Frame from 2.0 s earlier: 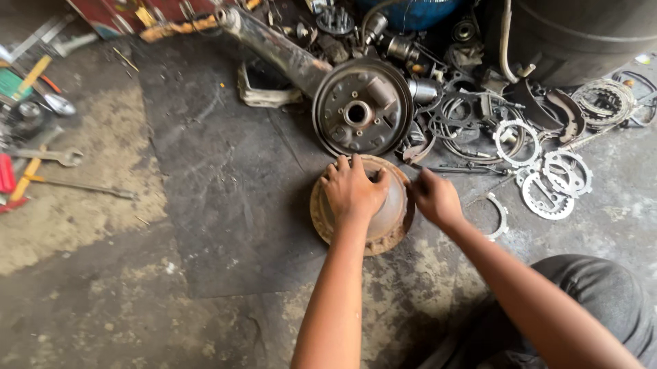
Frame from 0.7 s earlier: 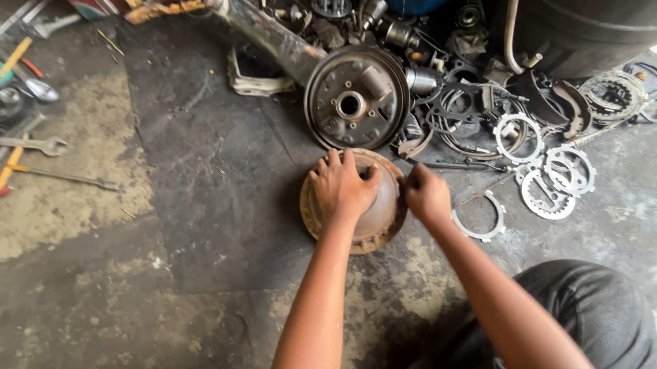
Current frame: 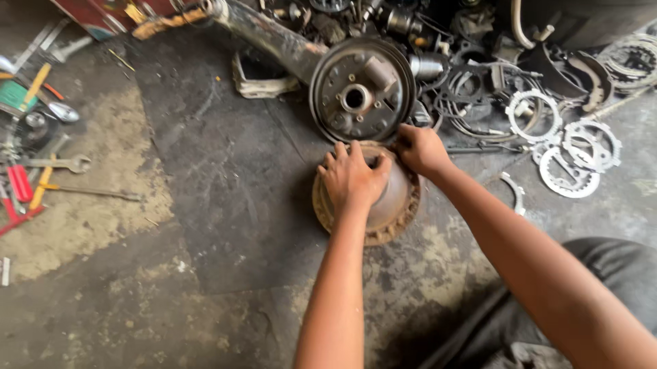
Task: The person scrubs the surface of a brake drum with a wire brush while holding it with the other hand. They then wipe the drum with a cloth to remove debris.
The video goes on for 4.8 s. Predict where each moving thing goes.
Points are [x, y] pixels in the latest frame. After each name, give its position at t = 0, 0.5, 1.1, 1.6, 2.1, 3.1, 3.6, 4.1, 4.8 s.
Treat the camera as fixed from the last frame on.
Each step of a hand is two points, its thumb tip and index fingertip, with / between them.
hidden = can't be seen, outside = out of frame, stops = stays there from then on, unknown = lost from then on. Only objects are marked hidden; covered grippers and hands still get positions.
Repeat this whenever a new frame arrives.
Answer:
small dark abrasive scrubber: [400, 146] [399, 152] [404, 155] [393, 142] [402, 149] [513, 167] [486, 168] [469, 172] [459, 180]
left hand: [385, 159]/[355, 146] [384, 160]/[356, 149] [385, 161]/[355, 148] [385, 161]/[359, 150] [387, 161]/[358, 148] [333, 223]/[329, 224] [310, 214]/[300, 216] [305, 210]/[307, 213] [297, 202]/[294, 198]
right hand: [396, 144]/[401, 141] [397, 150]/[405, 148] [398, 153]/[406, 151] [391, 146]/[391, 137] [397, 150]/[406, 146] [511, 156]/[506, 157] [512, 143]/[460, 146] [480, 155]/[449, 150] [464, 169]/[450, 160]

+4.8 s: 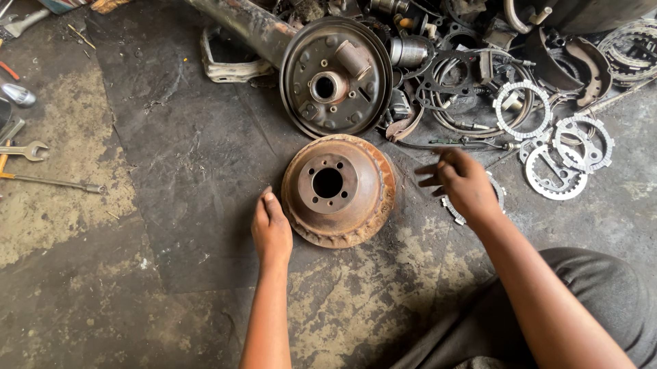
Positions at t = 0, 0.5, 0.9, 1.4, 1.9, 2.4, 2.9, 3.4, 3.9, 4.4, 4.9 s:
rusty brake drum: [338, 191] [332, 192] [337, 198] [348, 201] [334, 202] [329, 205] [333, 201] stops
small dark abrasive scrubber: [437, 174] [393, 185] [395, 182] [394, 154] [363, 144] [401, 138] [380, 148] [385, 149] [391, 156] [390, 155] [396, 167]
left hand: [269, 195]/[270, 189] [262, 190]/[264, 182] [270, 191]/[277, 195] [277, 198]/[295, 227] [272, 197]/[292, 240] [336, 180]/[318, 158] [348, 177]/[321, 155] [351, 177]/[325, 156] [364, 178]/[330, 145] [366, 186]/[342, 149] [367, 188]/[349, 155]
right hand: [442, 164]/[430, 154] [393, 175]/[388, 182] [399, 165]/[392, 175] [389, 134]/[381, 148] [356, 125]/[354, 144] [395, 146]/[392, 139] [373, 152]/[383, 149] [379, 149]/[393, 147] [381, 157]/[396, 155] [388, 168]/[398, 166] [391, 173]/[396, 165]

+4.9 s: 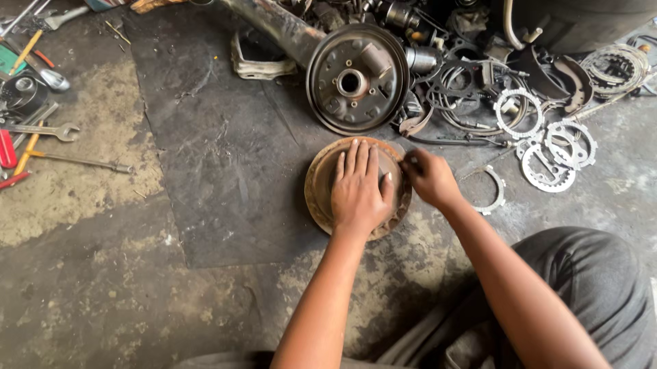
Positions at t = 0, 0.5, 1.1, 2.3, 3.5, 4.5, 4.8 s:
small dark abrasive scrubber: [410, 162] [395, 143] [397, 142] [436, 182] [399, 149] [414, 198] [395, 144]
right hand: [405, 167]/[409, 160] [394, 145]/[400, 142] [391, 143]/[396, 138] [428, 182]/[430, 183] [395, 150]/[401, 144] [416, 200]/[421, 199] [393, 144]/[398, 140]

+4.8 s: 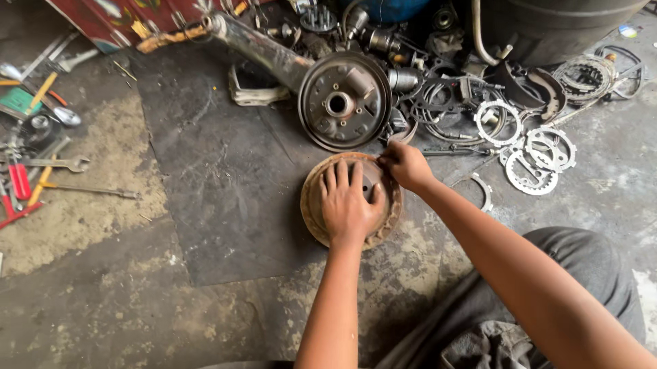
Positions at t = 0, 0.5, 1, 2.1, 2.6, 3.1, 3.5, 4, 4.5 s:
rusty brake drum: [351, 201] [352, 202] [350, 201] [349, 201] [360, 196] [359, 207] [357, 188] [369, 182] [359, 184]
small dark abrasive scrubber: [385, 159] [410, 198] [393, 170] [395, 232] [432, 176] [405, 196] [403, 162] [420, 162] [395, 151]
left hand: [377, 185]/[356, 159] [378, 188]/[357, 163] [378, 188]/[357, 163] [365, 182]/[353, 161] [316, 199]/[301, 188] [312, 190]/[293, 207] [321, 184]/[282, 203] [365, 158]/[350, 143] [372, 148]/[363, 143]
right hand: [383, 159]/[387, 154] [409, 199]/[411, 197] [389, 171]/[396, 167] [397, 233]/[393, 224] [437, 158]/[432, 168] [408, 184]/[404, 194] [407, 151]/[402, 159] [420, 150]/[415, 155] [389, 150]/[390, 147]

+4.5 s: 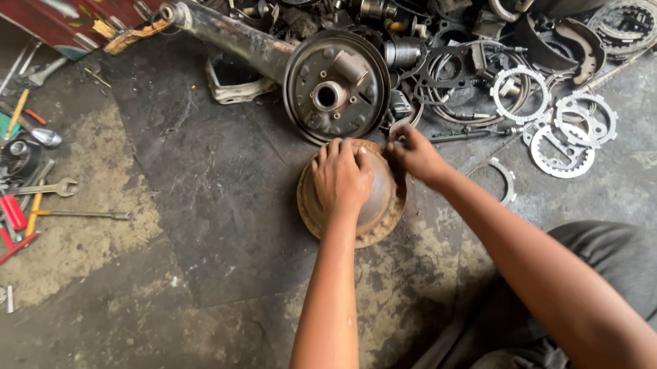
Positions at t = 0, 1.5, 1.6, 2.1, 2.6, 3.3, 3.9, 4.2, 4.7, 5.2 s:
small dark abrasive scrubber: [395, 145] [386, 150] [388, 156] [415, 192] [404, 193] [421, 211] [403, 159] [408, 170] [410, 177] [390, 147]
left hand: [362, 152]/[352, 145] [359, 156]/[349, 153] [356, 154]/[344, 144] [357, 154]/[338, 133] [356, 154]/[340, 141] [355, 159]/[342, 154] [360, 161]/[347, 157] [350, 153]/[338, 150] [355, 158]/[343, 155] [357, 154]/[345, 150]
right hand: [388, 144]/[389, 140] [383, 148]/[387, 144] [386, 156]/[392, 153] [411, 183]/[409, 188] [401, 192]/[405, 190] [414, 217]/[415, 194] [393, 160]/[405, 161] [406, 164]/[412, 164] [400, 179]/[411, 173] [384, 144]/[393, 144]

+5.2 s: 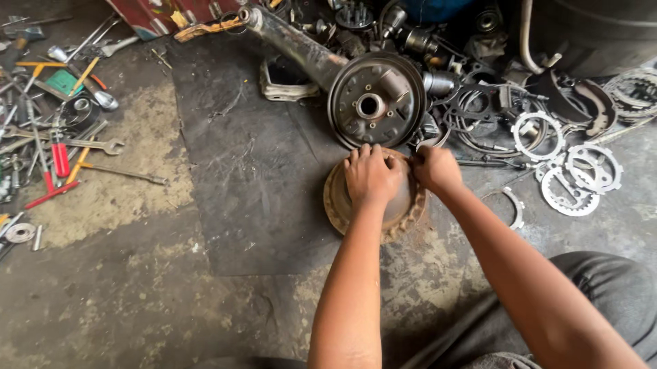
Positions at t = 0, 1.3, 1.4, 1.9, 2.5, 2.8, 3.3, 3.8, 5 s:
small dark abrasive scrubber: [416, 160] [427, 162] [415, 152] [426, 197] [433, 203] [416, 150] [446, 198] [422, 157] [447, 191]
left hand: [391, 157]/[380, 153] [388, 154]/[379, 152] [388, 154]/[378, 153] [383, 150]/[372, 148] [386, 155]/[379, 160] [385, 156]/[380, 165] [386, 150]/[380, 156] [390, 154]/[384, 161] [310, 204]/[310, 207]
right hand: [411, 155]/[419, 157] [425, 151]/[429, 168] [409, 149]/[419, 157] [426, 189]/[432, 197] [430, 190]/[436, 199] [414, 144]/[423, 154] [454, 194]/[448, 193] [416, 158]/[421, 158] [451, 181]/[446, 185]

